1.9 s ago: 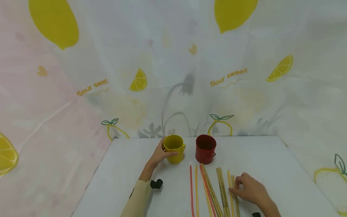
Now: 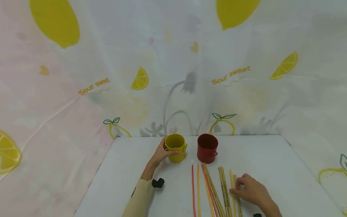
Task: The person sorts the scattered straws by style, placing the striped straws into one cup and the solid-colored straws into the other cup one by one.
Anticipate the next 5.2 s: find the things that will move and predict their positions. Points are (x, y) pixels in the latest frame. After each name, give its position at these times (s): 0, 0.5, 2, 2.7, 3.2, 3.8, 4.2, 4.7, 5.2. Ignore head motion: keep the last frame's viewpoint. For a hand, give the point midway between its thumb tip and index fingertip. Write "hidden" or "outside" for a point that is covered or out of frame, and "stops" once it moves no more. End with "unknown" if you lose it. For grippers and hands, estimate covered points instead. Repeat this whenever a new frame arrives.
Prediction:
yellow plastic straw: (234, 198) (233, 198) (237, 183) (229, 144) (222, 127) (204, 123) (193, 131) (188, 140) (184, 143)
right hand: (232, 192) (230, 195) (233, 174) (230, 142) (221, 126) (205, 123) (193, 127) (188, 139) (182, 145)

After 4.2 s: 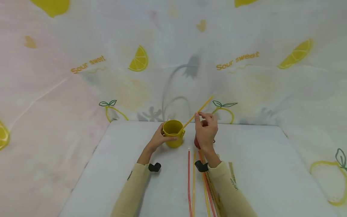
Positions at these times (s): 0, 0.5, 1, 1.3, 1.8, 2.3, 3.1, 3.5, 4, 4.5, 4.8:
yellow plastic straw: (192, 118) (187, 127) (182, 130) stops
right hand: (193, 114) (186, 126) (180, 132) (181, 133) (183, 134) (189, 137) (194, 151) (196, 161) (201, 172) (203, 174) (204, 176)

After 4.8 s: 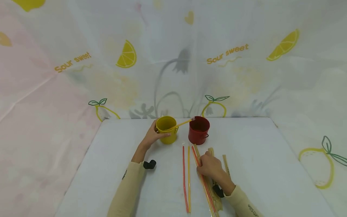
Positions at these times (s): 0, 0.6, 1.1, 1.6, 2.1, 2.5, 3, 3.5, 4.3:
red plastic straw: (202, 177) (202, 175) (204, 161) (206, 148) (206, 129) (202, 118) (198, 114) (183, 122) (180, 127)
right hand: (199, 170) (200, 169) (200, 157) (203, 145) (204, 129) (201, 120) (195, 116) (182, 123) (176, 130)

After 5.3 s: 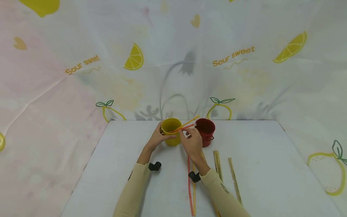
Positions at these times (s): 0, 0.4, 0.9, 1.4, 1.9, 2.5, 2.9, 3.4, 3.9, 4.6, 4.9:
yellow plastic straw: (214, 203) (214, 203) (214, 203) (214, 203) (214, 203) (214, 203) (210, 180) (210, 182) (210, 176) (210, 148) (210, 135)
right hand: (177, 131) (180, 132) (185, 141) (190, 153) (195, 163) (198, 166) (199, 165) (201, 166) (202, 157) (212, 133) (215, 124)

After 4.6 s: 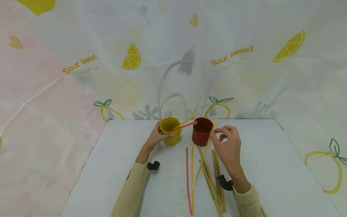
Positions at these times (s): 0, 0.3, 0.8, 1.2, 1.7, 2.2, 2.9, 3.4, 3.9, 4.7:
yellow plastic straw: (206, 150) (206, 137) (206, 121) (199, 117) (187, 123) (184, 128) (183, 126) (182, 122) stops
right hand: (210, 133) (213, 125) (213, 116) (206, 115) (192, 120) (186, 128) (185, 128) (183, 128) (184, 130) (188, 147)

